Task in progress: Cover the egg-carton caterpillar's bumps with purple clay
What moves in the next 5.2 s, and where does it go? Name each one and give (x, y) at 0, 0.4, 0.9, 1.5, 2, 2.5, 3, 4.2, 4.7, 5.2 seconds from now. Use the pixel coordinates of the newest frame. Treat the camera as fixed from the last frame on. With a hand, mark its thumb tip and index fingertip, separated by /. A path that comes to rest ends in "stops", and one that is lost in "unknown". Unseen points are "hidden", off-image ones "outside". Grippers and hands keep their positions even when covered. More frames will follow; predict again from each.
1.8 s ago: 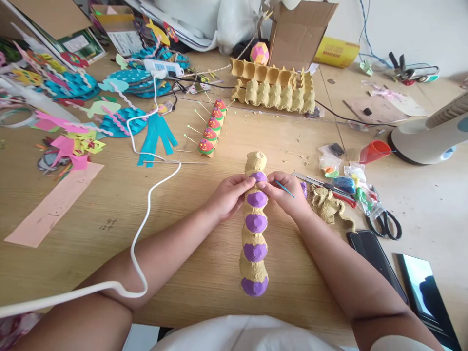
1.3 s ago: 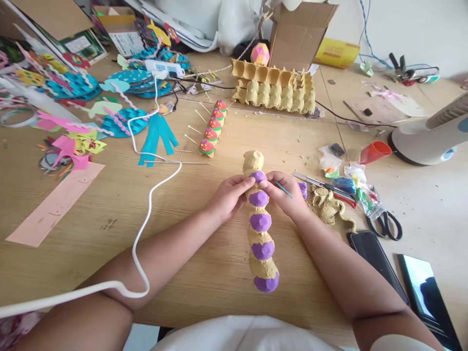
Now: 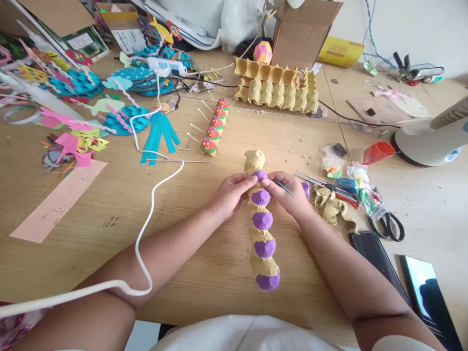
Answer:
right hand: (259, 179)/(262, 187) (257, 182)/(263, 187) (258, 182)/(265, 188) (258, 183)/(263, 188) (269, 174)/(267, 184) (272, 173)/(270, 182) (268, 174)/(267, 182) (263, 179)/(264, 182) (259, 182)/(263, 184) (258, 184)/(264, 187)

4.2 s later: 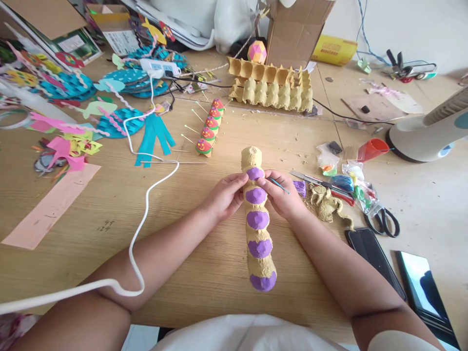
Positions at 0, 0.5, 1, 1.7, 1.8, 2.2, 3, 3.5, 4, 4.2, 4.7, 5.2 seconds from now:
right hand: (258, 178)/(259, 182) (254, 182)/(258, 184) (253, 183)/(259, 186) (272, 171)/(273, 172) (267, 178)/(270, 177) (260, 179)/(267, 182) (258, 180)/(264, 182) (259, 180)/(265, 183) stops

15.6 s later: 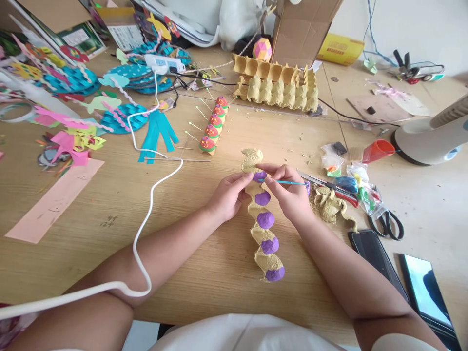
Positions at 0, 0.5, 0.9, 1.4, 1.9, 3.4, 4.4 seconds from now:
egg-carton caterpillar with purple clay: (263, 219) (263, 219) (264, 219) (263, 219) (263, 219) (254, 216) (258, 218)
right hand: (264, 178)/(274, 184) (263, 179)/(272, 184) (261, 180)/(271, 186) (262, 180)/(270, 186) (262, 181)/(271, 186) (274, 169)/(267, 180) (259, 184)/(261, 185)

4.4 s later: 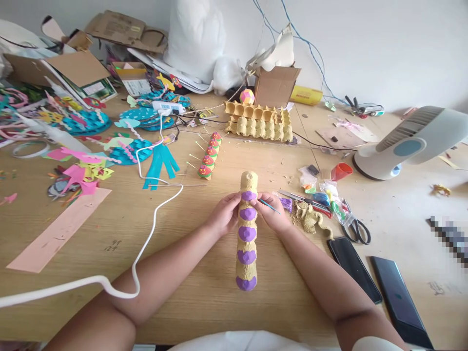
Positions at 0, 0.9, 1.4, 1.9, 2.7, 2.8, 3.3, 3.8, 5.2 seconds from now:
left hand: (245, 192)/(249, 196) (248, 192)/(252, 198) (252, 197)/(252, 199) (251, 197)/(251, 200) (253, 199)/(250, 201) (252, 199)/(251, 201) (250, 197)/(250, 202) (252, 198)/(252, 203) (251, 201)/(251, 208)
right hand: (247, 202)/(249, 203) (259, 199)/(256, 201) (260, 200)/(257, 202) (259, 202)/(258, 206) (259, 201)/(256, 206) (259, 201)/(257, 205) (260, 201)/(257, 204) (262, 200)/(258, 205) (259, 205)/(257, 208)

